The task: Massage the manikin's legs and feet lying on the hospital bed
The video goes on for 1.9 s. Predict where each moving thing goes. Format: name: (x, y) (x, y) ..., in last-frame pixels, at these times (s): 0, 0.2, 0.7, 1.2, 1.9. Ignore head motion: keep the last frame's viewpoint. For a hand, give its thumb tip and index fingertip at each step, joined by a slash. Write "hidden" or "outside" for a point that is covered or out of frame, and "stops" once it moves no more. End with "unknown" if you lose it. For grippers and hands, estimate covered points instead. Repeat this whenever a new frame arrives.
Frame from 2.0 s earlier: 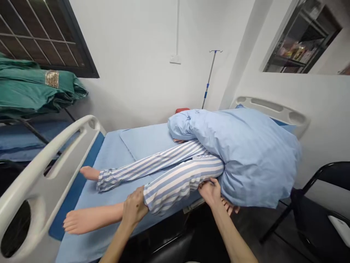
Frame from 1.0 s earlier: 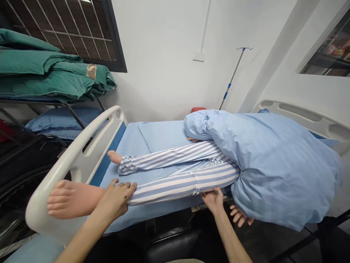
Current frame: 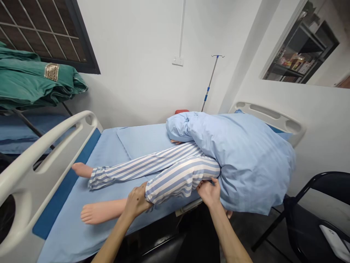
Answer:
manikin leg in striped pajamas: (164, 185) (157, 188) (138, 192) (146, 195) (144, 195)
left hand: (148, 200)/(150, 185) (134, 203)/(141, 187) (78, 214)/(96, 194) (92, 213)/(104, 203) unknown
right hand: (210, 177)/(206, 179) (208, 178)/(205, 180) (195, 185)/(195, 185) (183, 191)/(185, 191) (88, 200)/(84, 194)

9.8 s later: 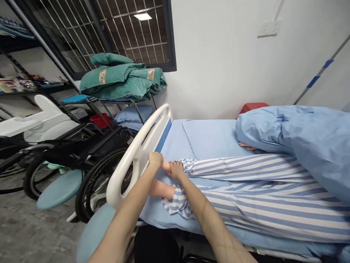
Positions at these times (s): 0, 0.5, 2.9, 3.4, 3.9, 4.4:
manikin leg in striped pajamas: (221, 168) (224, 167) (221, 169) (217, 166) stops
left hand: (162, 156)/(162, 159) (164, 152)/(164, 152) (159, 167)/(159, 173) (169, 185)/(168, 187) (167, 169)/(167, 173) (150, 178)/(155, 175)

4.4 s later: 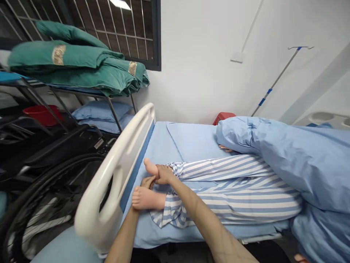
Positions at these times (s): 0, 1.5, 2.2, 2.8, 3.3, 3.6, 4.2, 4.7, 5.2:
right hand: (155, 183)/(155, 168) (144, 216)/(146, 191) (180, 219)/(178, 196) (178, 213)/(176, 196) (174, 210)/(173, 195) (168, 164)/(170, 170) (172, 164)/(172, 166) (175, 157)/(173, 162) (175, 157)/(174, 163)

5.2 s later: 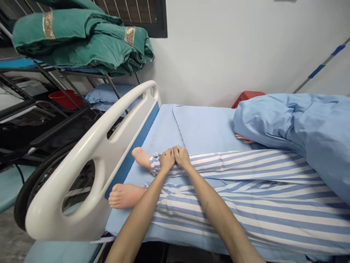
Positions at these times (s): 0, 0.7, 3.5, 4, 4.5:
right hand: (175, 148)/(174, 155) (176, 145)/(175, 151) (149, 169)/(153, 160) stops

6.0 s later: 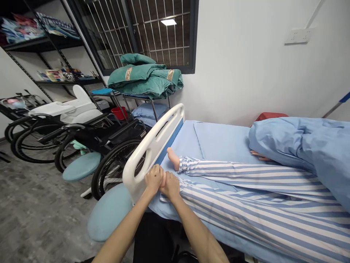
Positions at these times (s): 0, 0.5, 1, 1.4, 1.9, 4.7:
manikin leg in striped pajamas: (224, 207) (223, 206) (220, 207) (215, 197) stops
left hand: (164, 170)/(162, 170) (172, 163)/(168, 168) (162, 163)/(163, 170) (158, 170)/(160, 172) (157, 170)/(158, 172) unknown
right hand: (160, 185)/(164, 176) (162, 184)/(166, 170) (167, 178)/(165, 167) (174, 172)/(173, 156) (173, 172)/(175, 155) (174, 171)/(177, 155)

